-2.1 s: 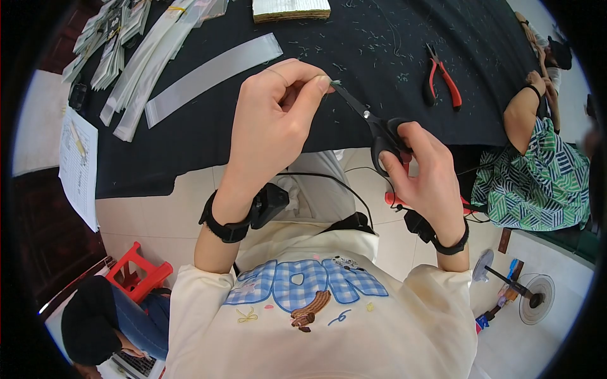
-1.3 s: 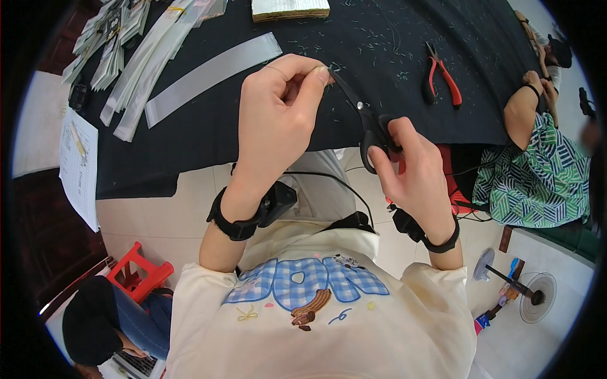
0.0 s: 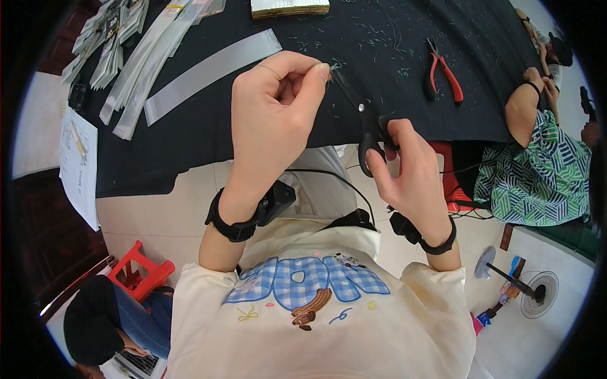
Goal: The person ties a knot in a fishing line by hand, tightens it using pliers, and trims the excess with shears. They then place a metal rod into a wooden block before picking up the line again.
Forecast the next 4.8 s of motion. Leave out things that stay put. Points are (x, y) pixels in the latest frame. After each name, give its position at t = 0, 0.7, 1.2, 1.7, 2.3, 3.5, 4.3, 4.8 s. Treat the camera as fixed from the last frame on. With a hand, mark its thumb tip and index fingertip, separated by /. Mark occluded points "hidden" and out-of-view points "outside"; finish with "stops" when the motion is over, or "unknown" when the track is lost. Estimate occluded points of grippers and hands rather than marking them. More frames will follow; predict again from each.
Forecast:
right hand: (367, 153)/(386, 135) (367, 155)/(386, 140) (368, 155)/(387, 140) (368, 157)/(386, 142) (369, 159)/(387, 136) (373, 153)/(391, 141) (369, 156)/(387, 146) (366, 157)/(387, 148)

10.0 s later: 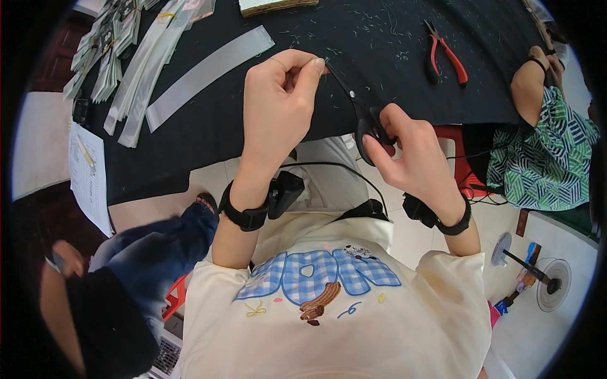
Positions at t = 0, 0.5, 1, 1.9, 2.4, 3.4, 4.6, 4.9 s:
black-handled scissors: (356, 99) (355, 101) (355, 102) (359, 105) (357, 106) (365, 114) (359, 112) (356, 111)
fishing hooks tied with green line: (326, 62) (324, 63) (323, 64) (325, 65) (323, 66) (329, 75) (327, 73) (324, 72)
left hand: (319, 62)/(322, 71) (316, 65)/(319, 72) (316, 66)/(319, 73) (316, 67)/(318, 77) (313, 69)/(314, 76) (318, 82)/(318, 83) (314, 78)/(317, 81) (312, 78)/(314, 81)
right hand: (367, 140)/(387, 135) (367, 142)/(389, 139) (367, 143)/(388, 141) (364, 148)/(382, 138) (364, 148)/(385, 142) (380, 157)/(401, 150) (370, 155)/(389, 152) (369, 152)/(389, 151)

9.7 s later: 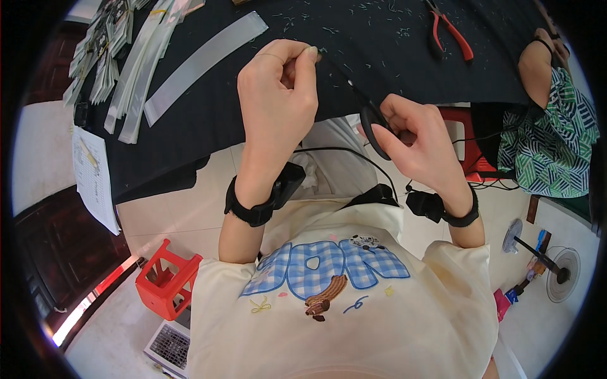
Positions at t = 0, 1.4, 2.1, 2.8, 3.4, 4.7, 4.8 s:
black-handled scissors: (355, 88) (361, 89) (364, 91) (362, 91) (364, 95) stops

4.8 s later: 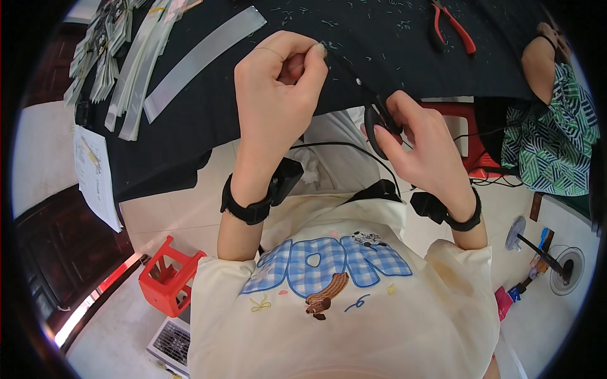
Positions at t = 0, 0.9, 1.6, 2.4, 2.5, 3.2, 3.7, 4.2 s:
black-handled scissors: (363, 87) (392, 14) (383, 11) stops
fishing hooks tied with green line: (325, 45) (342, 53) (353, 68) (360, 68) (361, 67) (344, 60) (353, 67) (330, 44)
left hand: (316, 55)/(315, 58) (318, 59)/(322, 52) (321, 80)/(337, 63) (325, 84)/(344, 69) (324, 84)/(343, 69) (314, 77)/(327, 60) (319, 80)/(338, 64) (310, 65)/(315, 46)
right hand: (375, 132)/(395, 125) (410, 50)/(431, 37) (414, 29)/(423, 17) (361, 86)/(354, 72) (362, 86)/(354, 71) (364, 93)/(355, 84) (355, 88)/(349, 75) (416, 36)/(419, 25)

